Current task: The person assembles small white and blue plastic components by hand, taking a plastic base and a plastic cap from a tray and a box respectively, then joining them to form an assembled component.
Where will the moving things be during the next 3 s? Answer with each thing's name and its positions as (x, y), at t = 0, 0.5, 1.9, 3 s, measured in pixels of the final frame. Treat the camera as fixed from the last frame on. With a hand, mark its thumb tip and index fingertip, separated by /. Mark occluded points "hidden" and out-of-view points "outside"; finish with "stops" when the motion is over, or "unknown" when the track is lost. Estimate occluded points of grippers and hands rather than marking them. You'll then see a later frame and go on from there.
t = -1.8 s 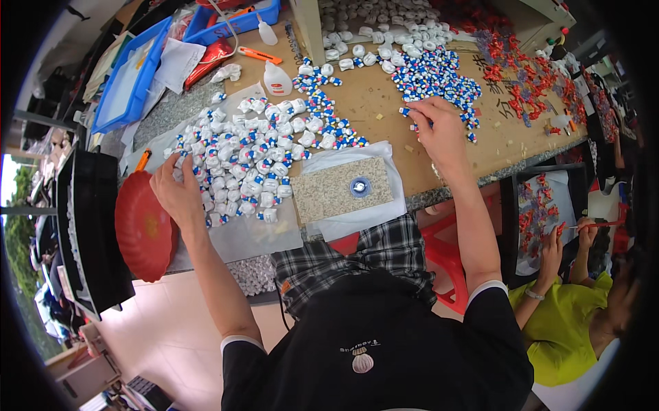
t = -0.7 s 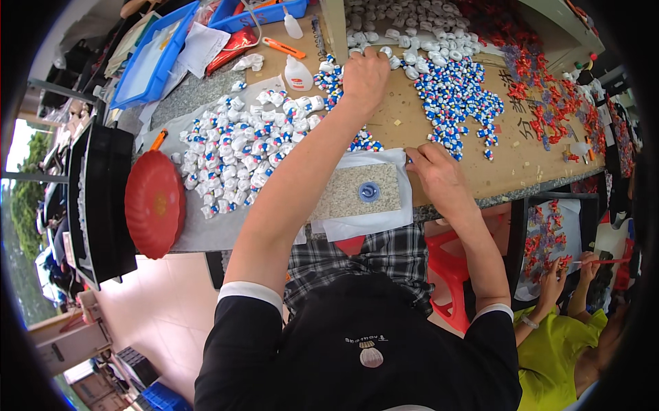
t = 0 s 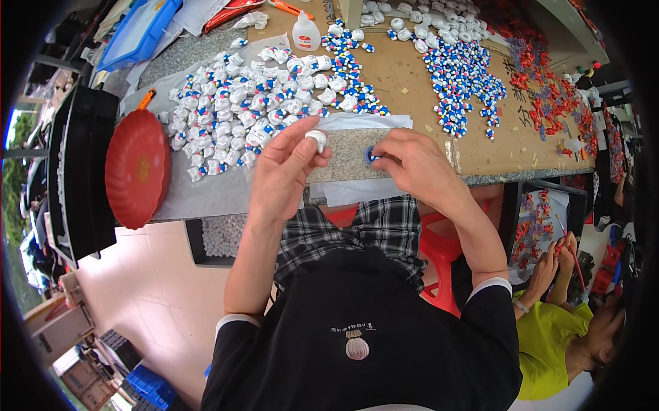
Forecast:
white plastic base: (316, 140) (364, 161) hidden hidden
red scalloped plate: (138, 169) (138, 169) (138, 169) (186, 14)
left hand: (314, 141)/(318, 124) (365, 173)/(361, 149) (196, 109)/(179, 104) (196, 54)/(194, 51)
right hand: (380, 159)/(379, 153) (391, 158)/(385, 150) (325, 189)/(319, 180) (294, 215)/(293, 210)

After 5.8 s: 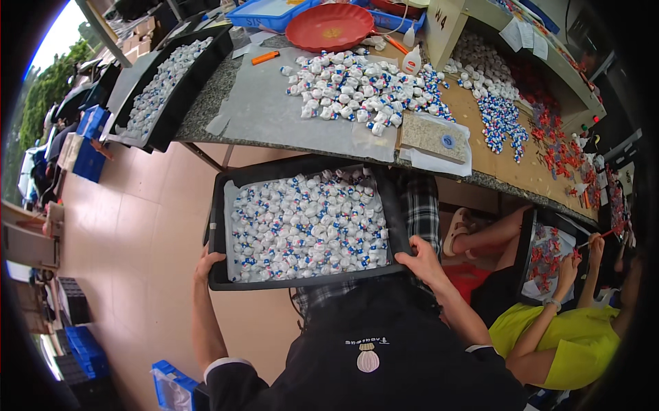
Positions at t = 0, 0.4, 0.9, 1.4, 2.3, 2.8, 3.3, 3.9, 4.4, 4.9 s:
pile of assembled white and blue components: (355, 88) (355, 88) (344, 93) (336, 96) (312, 110) (307, 97) (286, 128) (320, 86) stops
right hand: (398, 255)/(406, 252) (416, 101)/(424, 95) (366, 108)/(385, 94) (345, 133)/(349, 125) (318, 124)/(323, 112) (294, 70)/(298, 60) (278, 138)/(276, 118) (255, 114)/(258, 112) (289, 80)/(292, 69) (362, 51)/(371, 54)

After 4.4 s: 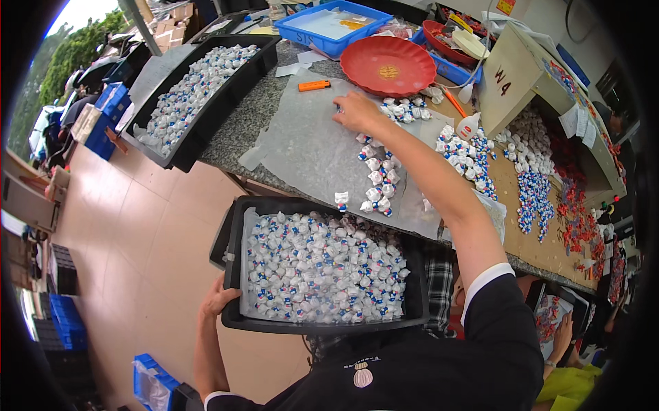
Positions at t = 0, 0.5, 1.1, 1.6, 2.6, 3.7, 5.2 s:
pile of assembled white and blue components: (381, 164) (381, 164) (381, 162) (350, 152) stops
right hand: (331, 116)/(336, 103) (412, 96)/(418, 100) (373, 135)/(380, 126) (366, 172)/(366, 168) (396, 175)/(395, 167) (473, 158)/(471, 151) (442, 170)/(439, 158)

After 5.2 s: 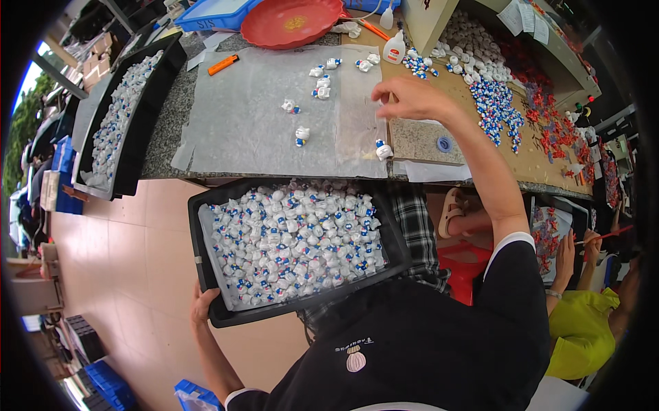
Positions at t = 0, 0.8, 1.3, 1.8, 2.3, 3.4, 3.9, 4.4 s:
pile of assembled white and blue components: (321, 87) (325, 81) (285, 170) hidden hidden hidden hidden hidden
right hand: (379, 103)/(373, 91) (324, 53)/(334, 52) (286, 190)/(275, 180) (436, 52)/(432, 52) (423, 53)/(419, 53) (321, 232)/(319, 199) (248, 284)/(235, 237) (263, 220)/(252, 196)

